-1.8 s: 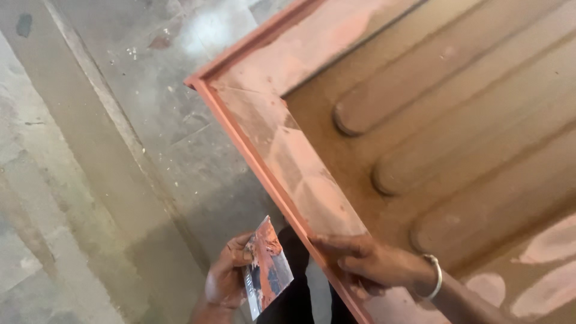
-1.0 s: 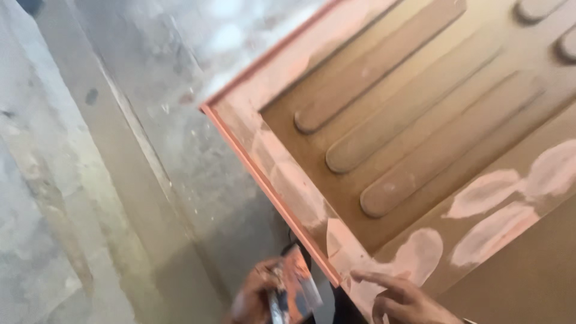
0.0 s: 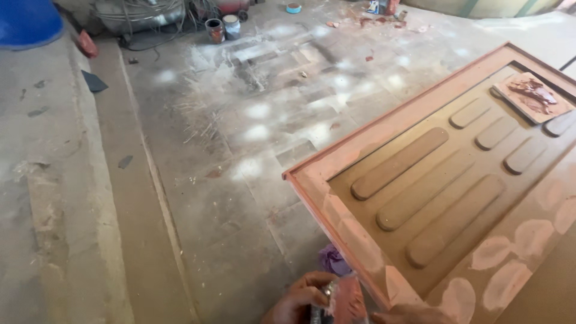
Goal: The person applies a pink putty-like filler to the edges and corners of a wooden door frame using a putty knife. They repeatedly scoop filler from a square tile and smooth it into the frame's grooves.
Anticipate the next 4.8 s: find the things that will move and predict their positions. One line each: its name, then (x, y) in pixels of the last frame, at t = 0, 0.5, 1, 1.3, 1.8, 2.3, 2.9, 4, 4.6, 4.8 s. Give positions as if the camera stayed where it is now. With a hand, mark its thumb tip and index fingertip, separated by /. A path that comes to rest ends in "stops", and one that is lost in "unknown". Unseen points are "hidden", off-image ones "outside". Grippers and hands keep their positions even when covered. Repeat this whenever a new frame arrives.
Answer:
metal putty scraper blade: (340, 304) (297, 296) (255, 179) (246, 115) (240, 62) (255, 42) (322, 33) (462, 34) (511, 103) (490, 114)
left hand: (323, 303)/(338, 286) (282, 290)/(296, 283) (241, 170)/(260, 169) (236, 101)/(256, 102) (231, 47)/(247, 52) (251, 31)/(263, 37) (317, 28)/(326, 38) (456, 28)/(460, 36) (491, 86)/(490, 89) (497, 94)/(497, 95)
right hand: outside/(365, 300) (324, 308)/(311, 278) (285, 194)/(280, 184) (269, 123)/(253, 90) (254, 66)/(256, 45) (273, 48)/(272, 29) (331, 37)/(337, 22) (454, 34)/(458, 41) (503, 103)/(512, 103) (485, 113)/(493, 116)

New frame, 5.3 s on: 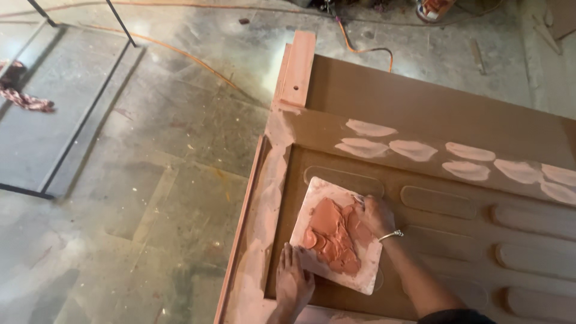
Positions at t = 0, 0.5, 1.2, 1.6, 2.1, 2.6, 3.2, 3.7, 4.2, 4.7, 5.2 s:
metal putty scraper blade: (358, 202) (357, 256) (347, 207) (316, 234) (337, 223) (363, 224) (379, 270) outside outside outside outside
square tile with pink putty: (337, 235) (337, 228) (338, 233) (345, 233) (340, 233) (344, 242) (355, 260) outside outside outside outside
left hand: (306, 270)/(293, 246) (310, 272)/(294, 241) (307, 276)/(294, 244) (305, 271)/(295, 243) (317, 264)/(297, 241) (315, 249)/(300, 242) (340, 280)/(347, 282) outside outside outside outside
right hand: (358, 206)/(362, 205) (350, 259)/(356, 266) (347, 207)/(343, 198) (312, 237)/(314, 230) (350, 231)/(344, 223) (366, 226)/(367, 223) (371, 258)/(368, 256) outside outside outside unknown

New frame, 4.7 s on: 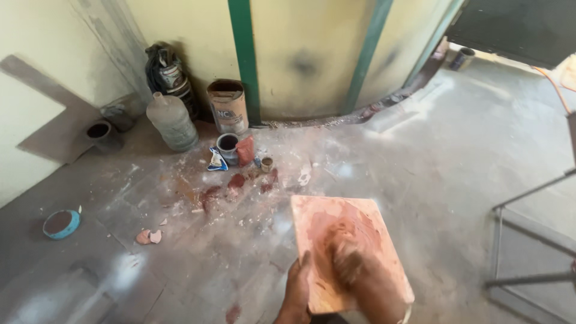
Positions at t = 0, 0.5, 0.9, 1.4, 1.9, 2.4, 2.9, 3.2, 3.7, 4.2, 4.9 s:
metal putty scraper blade: (345, 255) (334, 153) (309, 105) (295, 94) (275, 111) (263, 124) (262, 130) (260, 131) (256, 132) (251, 134) (255, 151)
square tile with pink putty: (347, 252) (321, 174) (306, 132) (291, 119) (280, 133) (269, 143) (266, 145) stops
left hand: (307, 255)/(319, 251) (288, 160)/(297, 157) (271, 107)/(280, 110) (261, 95)/(267, 96) (256, 116)/(260, 119) (248, 132)/(251, 136) (246, 140)/(241, 141) (246, 140)/(243, 140) (234, 108)/(233, 109) (211, 98)/(211, 97) (214, 109)/(215, 107)
right hand: (358, 278)/(348, 261) (339, 159)/(330, 141) (313, 124)/(303, 98) (300, 106)/(291, 92) (278, 119)/(271, 105) (269, 124)/(262, 123) (262, 131)/(263, 132) (258, 134)/(256, 136) (259, 137)/(257, 138) (255, 133)/(251, 133) (260, 150)/(254, 150)

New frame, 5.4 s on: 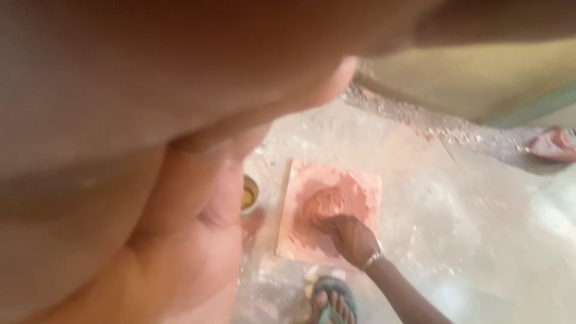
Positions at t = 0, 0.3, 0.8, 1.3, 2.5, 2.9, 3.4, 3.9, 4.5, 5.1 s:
metal putty scraper blade: (328, 223) (329, 213) (339, 184) (351, 151) (342, 147) (341, 152) (318, 164) (335, 135) (339, 135) (335, 141)
square tile with pink putty: (329, 213) (329, 213) (329, 213) (346, 159) (346, 139) (343, 125) stops
small cup of yellowish liquid: (248, 193) (248, 193) (248, 193) (248, 193) (248, 193) (248, 193) (299, 67) (324, 84) (330, 99) (318, 104)
left hand: (272, 190)/(286, 166) (277, 67)/(306, 50) (335, 128)/(329, 120) (324, 137)/(321, 133) (312, 139)/(313, 122) (288, 127)/(258, 90) (294, 124)/(275, 97) (308, 140)/(310, 102) (314, 142)/(324, 108) (310, 138)/(326, 109)
right hand: (333, 235)/(321, 226) (330, 214)/(328, 213) (347, 181)/(341, 177) (351, 162)/(346, 159) (340, 161)/(338, 160) (340, 157)/(340, 158) (328, 156)/(322, 159) (345, 143)/(337, 142) (348, 138)/(352, 146) (348, 143)/(354, 155)

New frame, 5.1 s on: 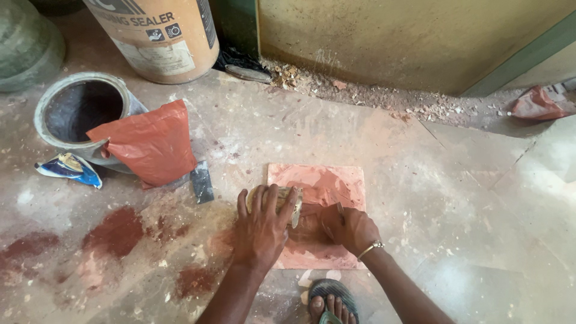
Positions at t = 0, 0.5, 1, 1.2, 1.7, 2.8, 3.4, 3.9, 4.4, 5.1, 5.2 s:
metal putty scraper blade: (315, 212) (330, 203) (322, 202) (319, 229) (337, 203) (328, 206) (330, 245) (326, 208) (314, 226) (326, 223) (322, 221)
square tile with pink putty: (316, 216) (316, 216) (316, 216) (316, 216) (319, 228) (319, 222) (310, 231) (315, 230) (314, 228) (304, 243) (305, 247)
small cup of yellowish liquid: (277, 205) (264, 212) (235, 226) (220, 238) stops
left hand: (281, 231)/(292, 189) (280, 225)/(248, 194) (257, 236)/(223, 217) (262, 249)/(236, 244) (283, 254)/(267, 224) (287, 258)/(284, 226) (287, 258)/(282, 229) (287, 258)/(283, 230) (286, 259)/(284, 234) (276, 283)/(269, 246) (275, 284)/(268, 245)
right hand: (331, 215)/(343, 225) (326, 214)/(326, 213) (334, 215)/(324, 212) (327, 223)/(319, 224) (329, 208)/(338, 207) (335, 211)/(325, 213) (337, 253)/(342, 241) (332, 217)/(330, 212) (321, 223)/(312, 220) (324, 208)/(332, 216) (318, 206)/(326, 213)

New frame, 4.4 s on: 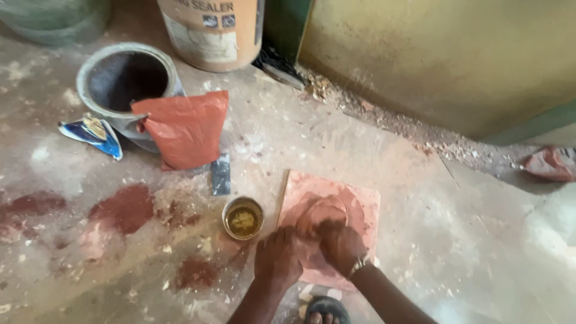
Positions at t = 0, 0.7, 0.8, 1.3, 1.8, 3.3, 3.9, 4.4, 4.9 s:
metal putty scraper blade: (322, 229) (333, 229) (330, 227) (315, 254) (336, 236) (312, 219) (330, 220) (328, 246) (324, 237)
square tile with pink putty: (328, 229) (316, 243) (316, 246) (323, 246) (318, 239) (331, 238) (322, 231) stops
small cup of yellowish liquid: (243, 218) (243, 218) (243, 218) (243, 218) (243, 218) (243, 218) (245, 218) (265, 212) (287, 199)
left hand: (289, 256)/(291, 232) (275, 279)/(274, 241) (274, 279)/(273, 240) (279, 264)/(271, 230) (281, 268)/(276, 231) (282, 266)/(274, 229) (271, 228)/(218, 200) (281, 228)/(241, 188) (297, 221)/(270, 176)
right hand: (330, 227)/(320, 223) (334, 214)/(339, 223) (329, 210)/(335, 219) (317, 263)/(310, 260) (335, 244)/(335, 231) (311, 217)/(315, 221) (338, 237)/(331, 229) (330, 253)/(327, 248) (334, 247)/(320, 241)

